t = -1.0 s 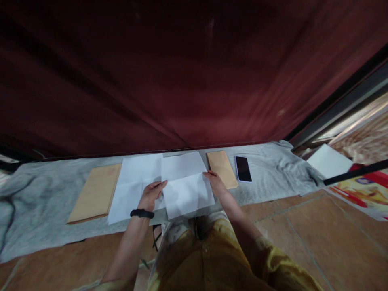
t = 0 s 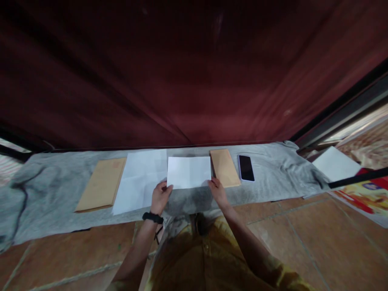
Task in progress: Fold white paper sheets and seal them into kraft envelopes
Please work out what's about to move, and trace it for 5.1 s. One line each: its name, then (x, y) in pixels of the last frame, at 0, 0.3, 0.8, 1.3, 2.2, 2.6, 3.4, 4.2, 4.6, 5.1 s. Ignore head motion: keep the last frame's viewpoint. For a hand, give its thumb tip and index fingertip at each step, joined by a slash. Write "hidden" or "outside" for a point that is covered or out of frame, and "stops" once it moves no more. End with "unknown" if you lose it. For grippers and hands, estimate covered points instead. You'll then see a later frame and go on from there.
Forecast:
white paper sheet: (189, 172) (193, 178) stops
left hand: (174, 185)/(172, 186) (176, 192)/(174, 185) (177, 193)/(177, 189) (177, 193)/(176, 190) (176, 194)/(175, 192) (176, 194)/(175, 192) (175, 197)/(178, 192) (176, 197)/(180, 193) (175, 197)/(179, 192) (176, 193)/(173, 193)
right hand: (209, 181)/(207, 182) (211, 186)/(209, 189) (210, 186)/(210, 190) (211, 188)/(210, 188) (211, 191)/(211, 185) (210, 192)/(211, 185) (210, 193)/(212, 182) (210, 192)/(211, 184) stops

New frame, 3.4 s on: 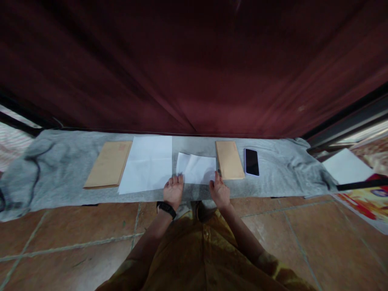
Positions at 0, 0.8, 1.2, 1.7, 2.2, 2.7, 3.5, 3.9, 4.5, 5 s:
left hand: (178, 184)/(181, 179) (179, 184)/(183, 180) (178, 183)/(182, 179) (179, 180)/(176, 180) (179, 179)/(176, 182) (179, 179)/(175, 178) (178, 180)/(175, 177) (191, 184)/(190, 177) (196, 190)/(195, 177) (194, 189)/(196, 177)
right hand: (213, 183)/(216, 173) (212, 182)/(214, 175) (212, 182)/(213, 175) (214, 181)/(213, 175) (214, 181)/(214, 174) (202, 185)/(199, 177) (198, 182)/(197, 174) (199, 182)/(196, 174) (208, 183)/(203, 174) (197, 190)/(196, 181)

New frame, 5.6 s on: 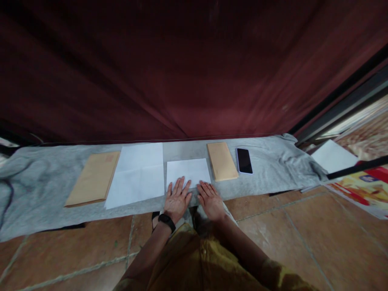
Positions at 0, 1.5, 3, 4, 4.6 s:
left hand: (189, 194)/(191, 182) (188, 197)/(179, 184) (187, 175)/(183, 165) (191, 181)/(185, 169) (190, 181)/(185, 169)
right hand: (199, 196)/(197, 186) (188, 183)/(190, 171) (191, 179)/(190, 170) (198, 179)/(198, 169) (191, 171)/(189, 164)

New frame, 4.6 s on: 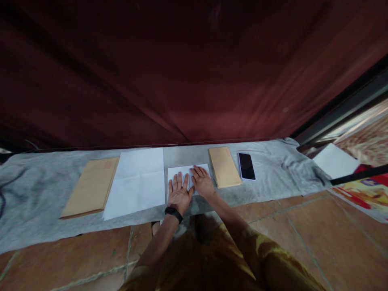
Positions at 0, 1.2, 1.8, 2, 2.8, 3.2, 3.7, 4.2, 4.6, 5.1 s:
left hand: (192, 188)/(187, 176) (188, 187)/(185, 177) (179, 197)/(177, 185) (181, 201)/(179, 188) (191, 210)/(187, 195) (188, 211)/(182, 197) (198, 210)/(195, 196) (199, 210)/(196, 195) (198, 209)/(196, 195) (195, 204)/(195, 189)
right hand: (192, 178)/(191, 170) (204, 192)/(198, 182) (208, 194)/(200, 183) (208, 194)/(200, 183) (207, 204)/(202, 193) (212, 204)/(208, 193) (213, 202)/(208, 192) (213, 194)/(212, 186) (207, 188)/(210, 190) (212, 193)/(214, 192)

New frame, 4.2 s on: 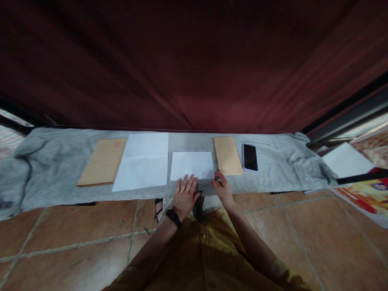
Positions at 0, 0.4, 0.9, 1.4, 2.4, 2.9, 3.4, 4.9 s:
left hand: (199, 192)/(197, 180) (198, 192)/(197, 179) (196, 186)/(197, 173) (191, 184)/(196, 176) (178, 179)/(187, 170) (177, 183)/(188, 172) (175, 186)/(187, 174) (180, 191)/(188, 178)
right hand: (213, 180)/(214, 173) (208, 174)/(211, 176) (213, 177)/(215, 178) (210, 185)/(211, 183) (210, 176)/(210, 170) (209, 175)/(210, 171) (211, 181)/(209, 176) (184, 172)/(178, 168)

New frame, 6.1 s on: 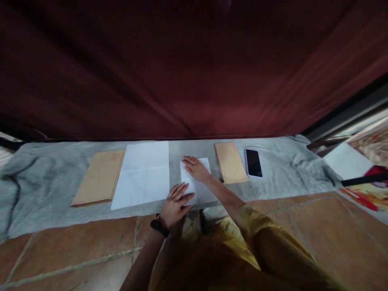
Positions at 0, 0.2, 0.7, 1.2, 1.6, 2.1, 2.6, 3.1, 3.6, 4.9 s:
left hand: (190, 205)/(195, 195) (191, 205)/(195, 195) (190, 205)/(195, 194) (191, 204)/(198, 193) (186, 207)/(189, 194) (179, 202)/(189, 188) (176, 200)/(189, 184) (179, 197)/(188, 185) (179, 196)/(189, 186) (175, 194)/(174, 179)
right hand: (186, 168)/(181, 163) (195, 171)/(189, 165) (208, 195)/(204, 185) (207, 198)/(203, 186) (206, 198)/(204, 186) (209, 205)/(205, 188) (217, 194)/(210, 181) (217, 192)/(208, 182) (216, 192)/(207, 184) (210, 182)/(214, 184)

